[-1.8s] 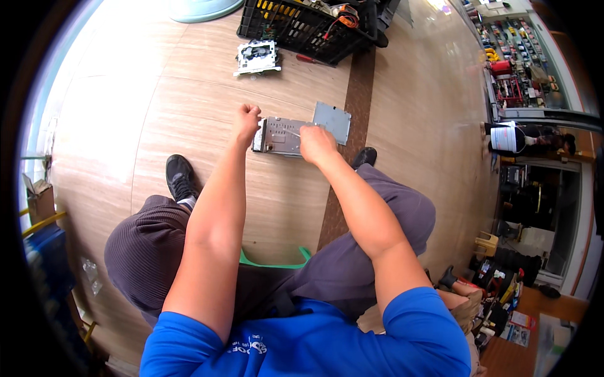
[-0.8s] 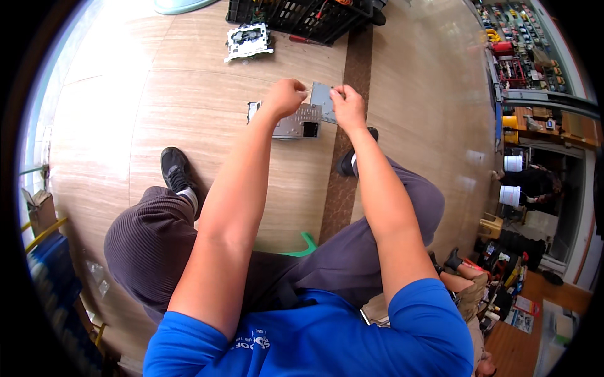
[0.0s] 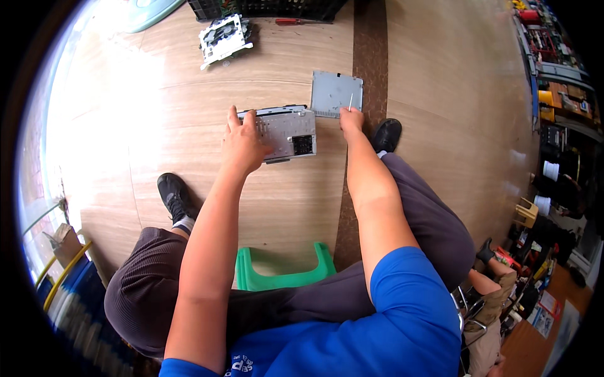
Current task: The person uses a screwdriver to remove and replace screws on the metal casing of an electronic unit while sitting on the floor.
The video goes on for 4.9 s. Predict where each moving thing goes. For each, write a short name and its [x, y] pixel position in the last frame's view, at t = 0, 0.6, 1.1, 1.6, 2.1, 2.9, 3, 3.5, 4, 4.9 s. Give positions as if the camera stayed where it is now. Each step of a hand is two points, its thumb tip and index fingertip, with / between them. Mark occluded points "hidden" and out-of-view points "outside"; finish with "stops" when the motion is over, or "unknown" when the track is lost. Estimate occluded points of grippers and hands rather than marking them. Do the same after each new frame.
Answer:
green-handled screwdriver: [350, 106] [373, 106] [316, 147] [307, 151] [305, 151] [303, 154] [303, 154] [301, 153] [291, 155] hidden
left hand: [266, 147]/[253, 113] [253, 100]/[238, 88] [260, 118]/[245, 107] [268, 128]/[249, 112] [268, 129]/[247, 113] [268, 130]/[246, 113] [268, 130]/[246, 113] [268, 129]/[247, 114] [264, 127]/[242, 110] [287, 142]/[288, 140]
right hand: [341, 107]/[341, 109] [382, 119]/[378, 103] [322, 155]/[320, 143] [308, 156]/[313, 148] [306, 154]/[311, 148] [303, 155]/[308, 151] [302, 156]/[308, 151] [302, 152]/[312, 149] [290, 158]/[300, 152] [298, 152]/[297, 145]

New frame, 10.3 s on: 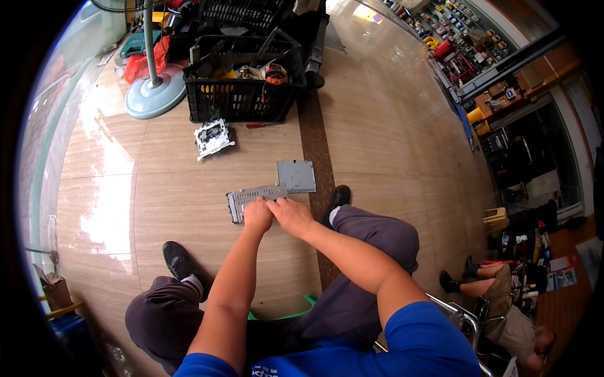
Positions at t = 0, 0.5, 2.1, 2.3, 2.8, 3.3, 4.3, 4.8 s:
right hand: [278, 212]/[274, 204] [276, 210]/[275, 204] [282, 206]/[287, 204] [282, 207]/[287, 204] [282, 207]/[286, 205] [284, 209]/[283, 206] [280, 209]/[278, 201] [281, 210]/[277, 201]

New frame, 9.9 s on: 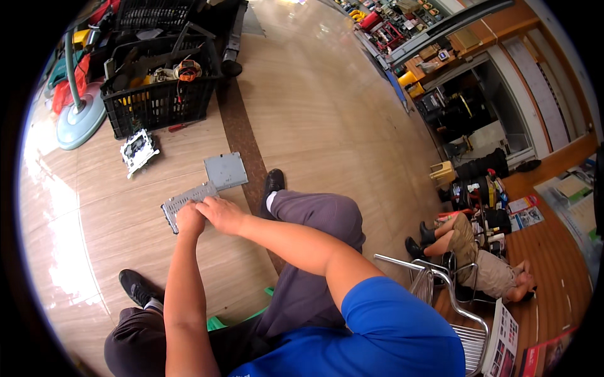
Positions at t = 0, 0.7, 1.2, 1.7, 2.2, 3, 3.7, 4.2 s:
green-handled screwdriver: hidden hidden hidden [261, 159] [229, 160] [242, 174] [230, 179] [243, 182]
left hand: [201, 211]/[201, 210] [203, 210]/[202, 210] [202, 210]/[199, 210] [202, 201]/[199, 198] [202, 158]/[204, 163] [218, 161]/[225, 168] [208, 179]/[217, 184] [226, 177]/[230, 192]
right hand: [209, 215]/[200, 206] [214, 211]/[211, 205] [214, 201]/[213, 197] [261, 165]/[259, 150] [233, 161]/[231, 147] [225, 173]/[222, 161] [218, 179]/[217, 175] [231, 185]/[234, 181]

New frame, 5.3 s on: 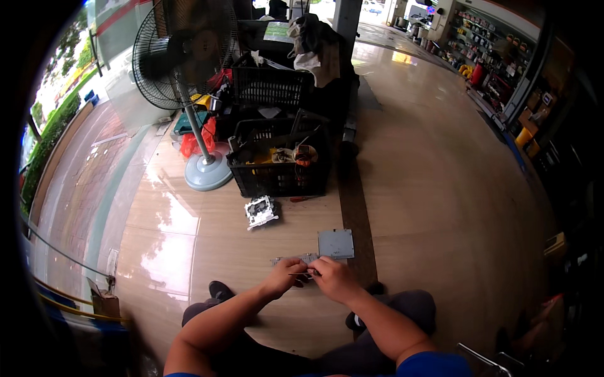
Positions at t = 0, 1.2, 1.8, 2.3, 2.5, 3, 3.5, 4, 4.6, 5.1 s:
green-handled screwdriver: [312, 271] [314, 268] [322, 267] [321, 262] [321, 262] [321, 262] stops
left hand: [306, 265]/[308, 270] [307, 263]/[306, 267] [313, 262]/[314, 266] [312, 258]/[313, 262] [311, 257]/[312, 261] [312, 258]/[314, 263] [313, 259]/[314, 262] stops
right hand: [311, 272]/[313, 269] [313, 269]/[315, 265] [317, 269]/[316, 265] [315, 263]/[315, 259] [314, 263]/[314, 260] [313, 264]/[314, 260] [313, 263]/[315, 261] [314, 264]/[315, 262] [311, 265]/[314, 257] [318, 262]/[316, 252]

